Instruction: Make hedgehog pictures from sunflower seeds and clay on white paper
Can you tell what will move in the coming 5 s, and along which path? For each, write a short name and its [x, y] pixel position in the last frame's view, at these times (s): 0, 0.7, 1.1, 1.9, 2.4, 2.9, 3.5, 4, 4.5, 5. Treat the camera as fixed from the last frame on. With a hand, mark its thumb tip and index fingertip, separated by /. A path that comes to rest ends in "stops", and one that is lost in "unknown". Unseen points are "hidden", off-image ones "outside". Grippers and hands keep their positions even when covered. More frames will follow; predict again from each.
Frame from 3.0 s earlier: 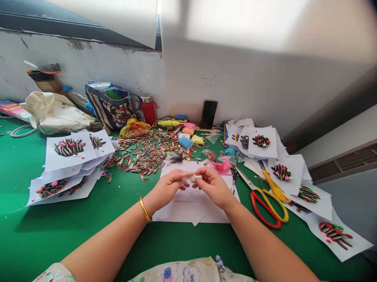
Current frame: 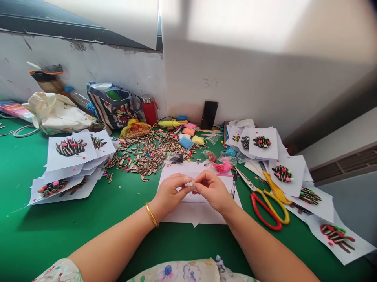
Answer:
small clear plastic bag of white clay: [190, 184] [191, 184] [191, 180] [207, 156] [200, 154] [196, 159] [199, 160] stops
small piece of white clay: hidden hidden hidden [180, 169] [181, 171] [178, 174] [180, 177] [191, 184] [190, 185] [190, 187]
left hand: [194, 186]/[196, 187] [190, 186]/[195, 183] [188, 182]/[192, 179] [182, 172]/[183, 164] [181, 171]/[183, 167] [178, 169]/[178, 170] [181, 172]/[182, 174] [192, 182]/[193, 186] [190, 178]/[190, 190] [193, 182]/[190, 191]
right hand: [192, 184]/[197, 185] [195, 178]/[197, 180] [197, 175]/[199, 178] [213, 162]/[212, 157] [204, 168]/[198, 156] [201, 162]/[201, 158] [191, 181]/[184, 176] [191, 187]/[188, 186] stops

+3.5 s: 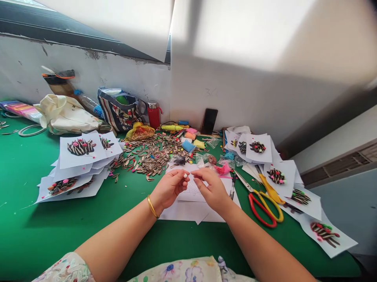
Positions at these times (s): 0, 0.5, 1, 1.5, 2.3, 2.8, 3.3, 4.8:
small piece of white clay: [186, 176] [196, 183] [195, 183] [195, 186] [197, 184] stops
left hand: [187, 171]/[188, 174] [197, 181]/[197, 185] [196, 177]/[195, 188] [198, 181]/[195, 190] [197, 181]/[194, 191] [196, 179]/[193, 193] [198, 181]/[195, 192] [198, 181]/[197, 187]
right hand: [196, 179]/[190, 175] [196, 185]/[193, 185] [197, 185]/[194, 183] [197, 187]/[193, 182] [195, 189]/[192, 183] [197, 187]/[192, 182] [196, 187]/[193, 186] [197, 185]/[194, 181]

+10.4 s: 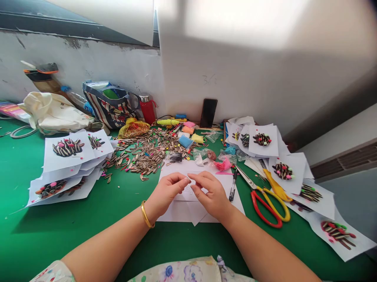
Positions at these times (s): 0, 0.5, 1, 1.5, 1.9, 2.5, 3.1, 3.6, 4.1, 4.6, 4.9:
left hand: [190, 179]/[188, 185] [193, 184]/[190, 191] [191, 181]/[188, 191] [192, 182]/[190, 186] [191, 180]/[187, 184] [191, 183]/[190, 180] [191, 185]/[193, 182] [190, 182]/[191, 183] [190, 181]/[189, 183] [192, 185]/[189, 171] [192, 183]/[192, 176]
right hand: [193, 186]/[187, 175] [190, 187]/[186, 184] [191, 186]/[187, 183] [193, 182]/[191, 183] [194, 182]/[192, 182] [193, 182]/[193, 186] [190, 186]/[190, 189] [191, 185]/[190, 189] [190, 186]/[187, 187] [187, 191]/[183, 181] [188, 190]/[185, 186]

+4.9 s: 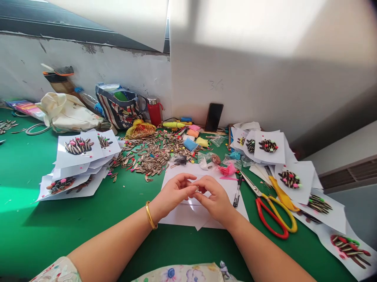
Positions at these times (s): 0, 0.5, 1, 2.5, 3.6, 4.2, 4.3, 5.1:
left hand: [198, 187]/[197, 179] [199, 189]/[197, 193] [197, 188]/[196, 192] [196, 185]/[194, 187] [196, 185]/[193, 188] [195, 183]/[193, 186] [194, 182]/[193, 184] [193, 183]/[193, 178]
right hand: [193, 193]/[190, 189] [192, 194]/[188, 187] [194, 192]/[191, 185] [199, 186]/[195, 183] [196, 188]/[196, 191] [195, 189]/[195, 191] stops

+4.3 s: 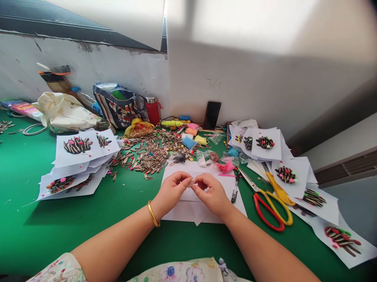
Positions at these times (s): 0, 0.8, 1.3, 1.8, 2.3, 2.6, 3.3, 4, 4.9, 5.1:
small piece of white clay: [193, 182] [191, 182] [185, 172] [195, 185] [196, 186] [197, 186] [197, 188] [197, 188] [198, 176] [198, 175]
left hand: [192, 179]/[192, 181] [192, 180]/[192, 175] [190, 174]/[188, 173] [196, 186]/[192, 169] [197, 184]/[194, 189] [197, 185]/[194, 189] [197, 186]/[193, 191] [197, 189]/[192, 191] [179, 174]/[179, 171] [180, 172]/[181, 173]
right hand: [193, 186]/[193, 186] [192, 185]/[191, 188] [198, 180]/[194, 180] [191, 189]/[189, 183] [194, 189]/[192, 185] [194, 188]/[193, 187] [195, 190]/[194, 189] [194, 191]/[192, 190] [200, 177]/[197, 174] [200, 177]/[197, 173]

